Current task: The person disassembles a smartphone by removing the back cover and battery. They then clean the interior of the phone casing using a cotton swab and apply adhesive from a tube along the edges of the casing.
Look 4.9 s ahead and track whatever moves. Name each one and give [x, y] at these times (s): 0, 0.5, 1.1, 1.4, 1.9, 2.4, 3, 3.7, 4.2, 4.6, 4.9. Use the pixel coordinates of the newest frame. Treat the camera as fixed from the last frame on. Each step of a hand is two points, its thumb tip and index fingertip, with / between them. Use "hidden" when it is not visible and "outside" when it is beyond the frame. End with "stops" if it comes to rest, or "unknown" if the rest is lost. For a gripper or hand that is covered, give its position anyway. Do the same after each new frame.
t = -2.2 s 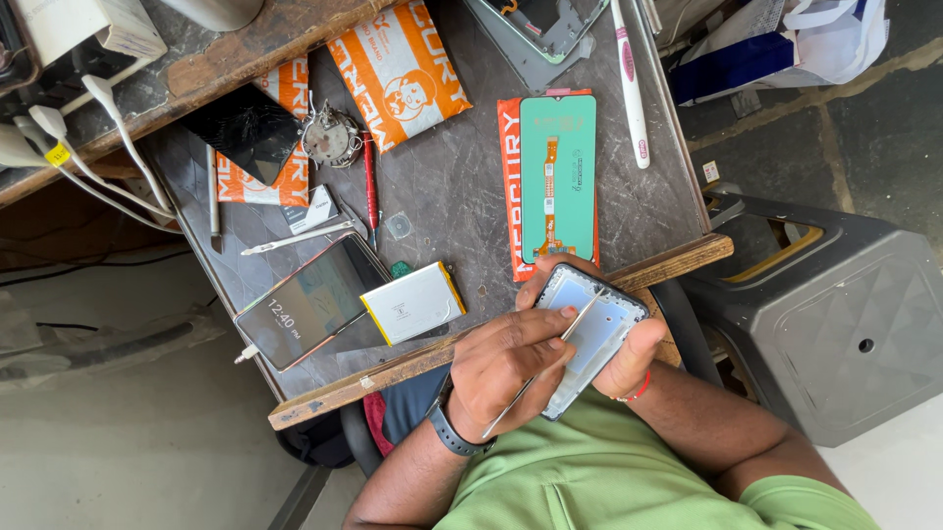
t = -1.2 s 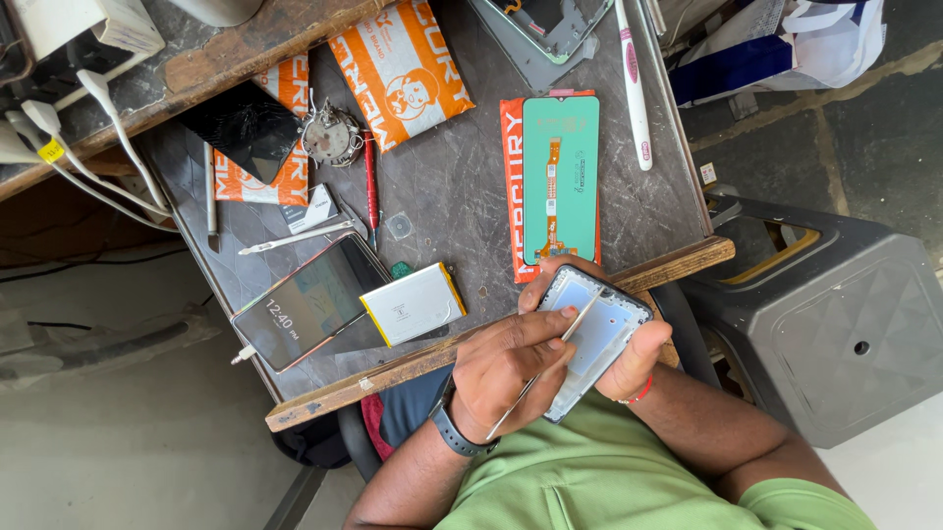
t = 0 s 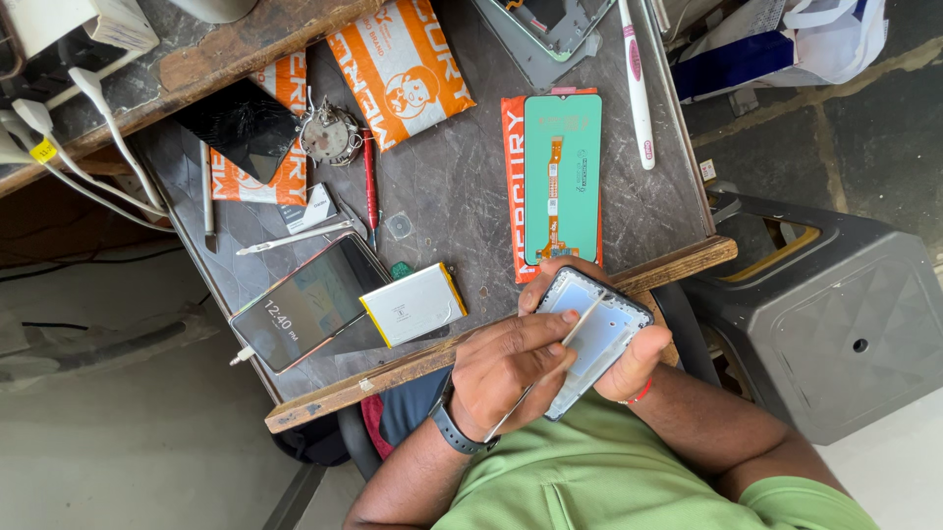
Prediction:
smartphone casing with pale blue inner panel: [589, 342] [590, 342] [581, 344] [589, 379] [607, 402] [605, 404] [600, 403] [599, 401] [601, 402] [589, 411] [608, 519]
long metal tweezers: [544, 370] [542, 370] [514, 357] [479, 373] [460, 387] [470, 392] [480, 389] [500, 420] [494, 415] [422, 403] [354, 382]
left hand: [578, 351]/[552, 354] [578, 351]/[552, 355] [544, 343]/[529, 341] [513, 368]/[505, 348] [503, 366]/[503, 363] [505, 361]/[505, 361] [514, 366]/[508, 359] [540, 374]/[517, 378] [535, 373]/[513, 376] [460, 384]/[447, 381] [377, 370]/[369, 359]
right hand: [684, 337]/[548, 267] [685, 339]/[548, 268] [671, 342]/[539, 275] [669, 313]/[524, 327] [650, 317]/[533, 353] [650, 322]/[532, 352] [644, 321]/[535, 353] [645, 324]/[538, 333] [645, 322]/[538, 349] [648, 349]/[517, 368] [702, 529]/[526, 499]

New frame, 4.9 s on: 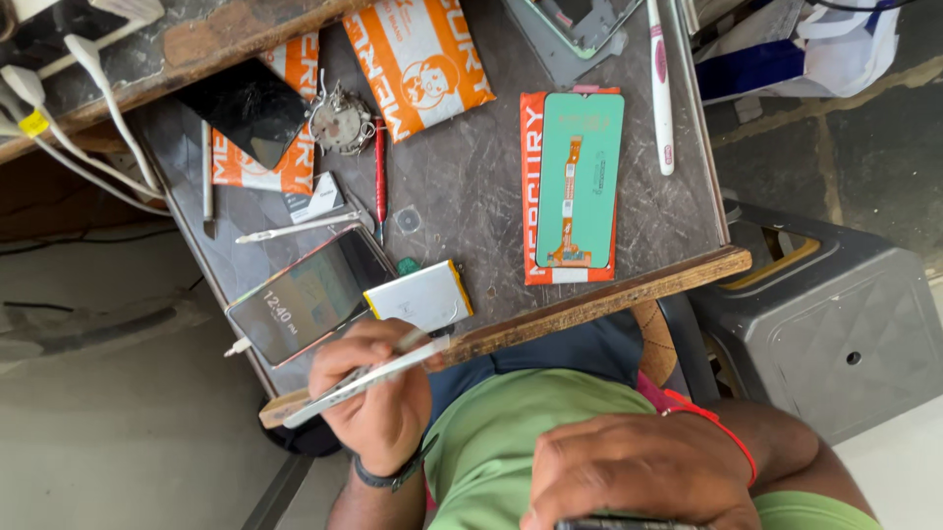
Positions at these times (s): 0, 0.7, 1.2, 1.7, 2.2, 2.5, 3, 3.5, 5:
smartphone casing with pale blue inner panel: [626, 523] [587, 407] [587, 409] [587, 408] [588, 405] [585, 393] [577, 405] [571, 403] [673, 333]
long metal tweezers: [368, 378] [521, 425] [511, 413] [504, 406] [508, 432] [534, 391] [530, 378] [515, 369] [500, 260]
left hand: [392, 367]/[384, 356] [547, 396]/[535, 383] [543, 396]/[535, 378] [537, 390]/[532, 376] [544, 393]/[535, 388] [556, 368]/[554, 353] [570, 347]/[557, 338] [556, 349]/[542, 335] [413, 323]/[396, 297]
right hand: outside/[540, 500] [674, 336]/[529, 324] [673, 342]/[530, 330] [668, 344]/[524, 337] [672, 346]/[531, 326] [658, 378]/[544, 308] [639, 402]/[536, 328] [639, 382]/[534, 322] [814, 265]/[646, 255]

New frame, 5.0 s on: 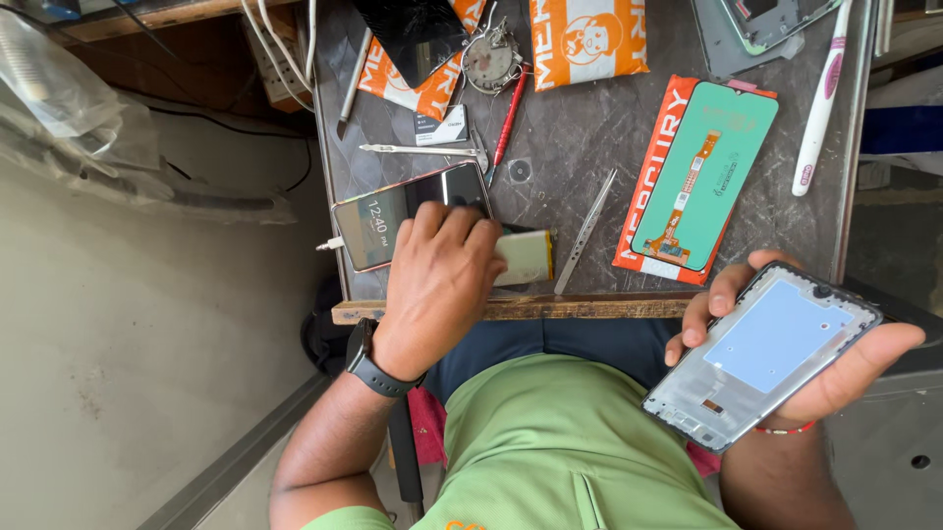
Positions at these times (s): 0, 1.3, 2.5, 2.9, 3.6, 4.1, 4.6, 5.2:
smartphone casing with pale blue inner panel: [762, 355] [722, 342] [661, 346] [667, 349] [658, 351] [666, 348] [668, 336] [652, 364]
silver phone battery with yellow edges: [514, 258] [564, 200] stops
left hand: [499, 266]/[494, 235] [432, 165]/[449, 148] [679, 329]/[667, 320] [675, 326]/[658, 320] [664, 313]/[646, 309] [676, 322]/[653, 322] [681, 338]/[666, 335] [639, 323]/[648, 309]
right hand: outside/[764, 267] [882, 289]/[707, 245] [749, 386]/[651, 267] [748, 396]/[648, 271] [739, 393]/[644, 275] [740, 392]/[644, 270] [734, 392]/[644, 270] [768, 371]/[625, 280]

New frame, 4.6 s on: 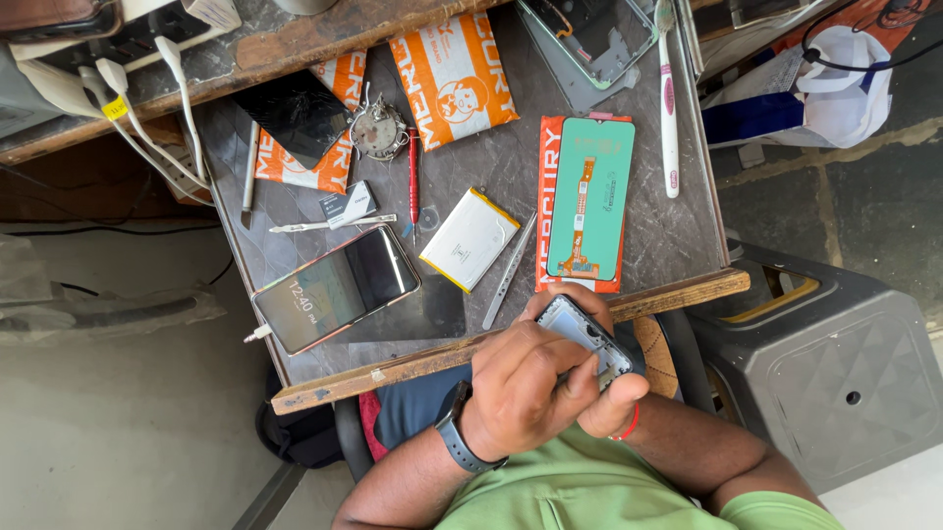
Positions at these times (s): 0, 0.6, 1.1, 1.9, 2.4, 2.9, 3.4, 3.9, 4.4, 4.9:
smartphone casing with pale blue inner panel: [586, 347] [579, 377] [581, 386] [583, 380] [587, 379] [583, 374] [585, 366] [622, 321] stops
left hand: [591, 351]/[575, 352] [548, 347]/[549, 334] [562, 341]/[553, 333] [592, 364]/[585, 347] [583, 348]/[588, 332] [588, 346]/[589, 334] [608, 373]/[618, 351] [597, 443]/[621, 406] [493, 383]/[488, 374] [485, 377]/[477, 370]
right hand: [649, 388]/[556, 289] [671, 362]/[543, 302] [668, 362]/[543, 307] [679, 362]/[540, 299] [676, 363]/[545, 296] [668, 367]/[542, 294] [672, 352]/[539, 293] [764, 278]/[593, 243] [737, 243]/[581, 241] [743, 245]/[585, 241]

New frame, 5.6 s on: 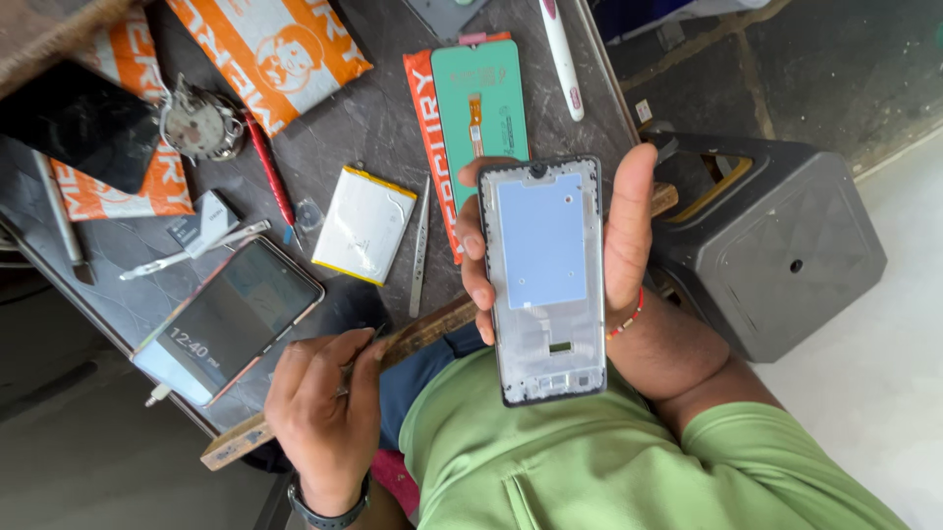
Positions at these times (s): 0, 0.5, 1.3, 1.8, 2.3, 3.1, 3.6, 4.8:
smartphone casing with pale blue inner panel: [544, 280] [543, 309] [374, 258] [376, 254] [379, 248] [370, 335] [373, 340] [589, 136]
black adhesive tube: hidden hidden hidden hidden outside [313, 261] [331, 259] [305, 401]
left hand: [374, 344]/[360, 337] [407, 324]/[394, 319] [372, 269]/[356, 239] unknown
right hand: [658, 150]/[466, 190] [631, 220]/[493, 214] unknown

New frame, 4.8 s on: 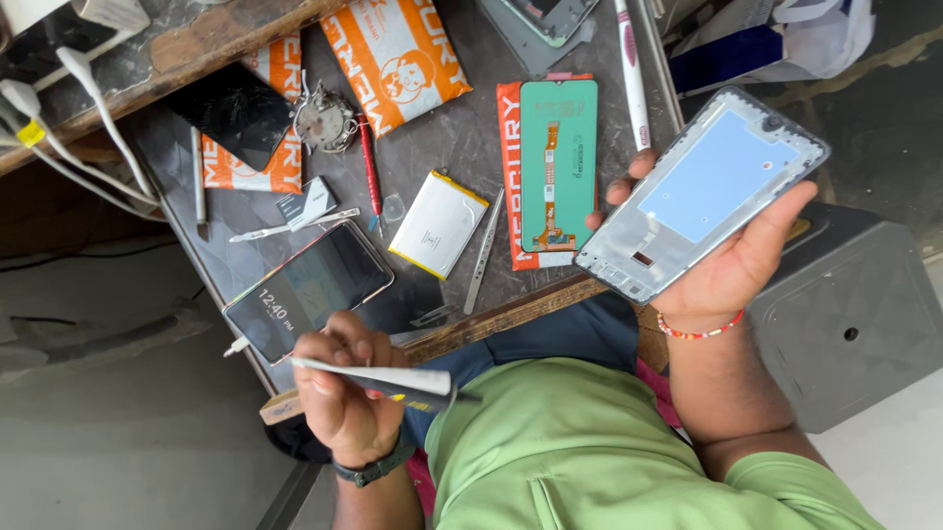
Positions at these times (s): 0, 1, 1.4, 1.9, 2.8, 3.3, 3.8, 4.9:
smartphone casing with pale blue inner panel: [701, 194] [509, 394] [534, 313] [505, 339] [489, 361] [516, 411] [498, 341] [530, 319]
black adhesive tube: [386, 384] [430, 326] [445, 286] [433, 310] [440, 308] [464, 429] [435, 388] [419, 327]
left hand: [324, 383]/[348, 368] [371, 326]/[407, 327] [322, 341]/[383, 318] [354, 349]/[349, 316] [394, 308]/[377, 257] [426, 382]/[453, 335] [447, 331]/[427, 320] [433, 467]/[387, 306]
right hand: [819, 194]/[698, 143] [557, 451]/[451, 346] [503, 271]/[481, 303] [469, 298]/[439, 240] [520, 440]/[445, 315] [610, 453]/[476, 422] [543, 386]/[478, 320] [600, 321]/[479, 273]

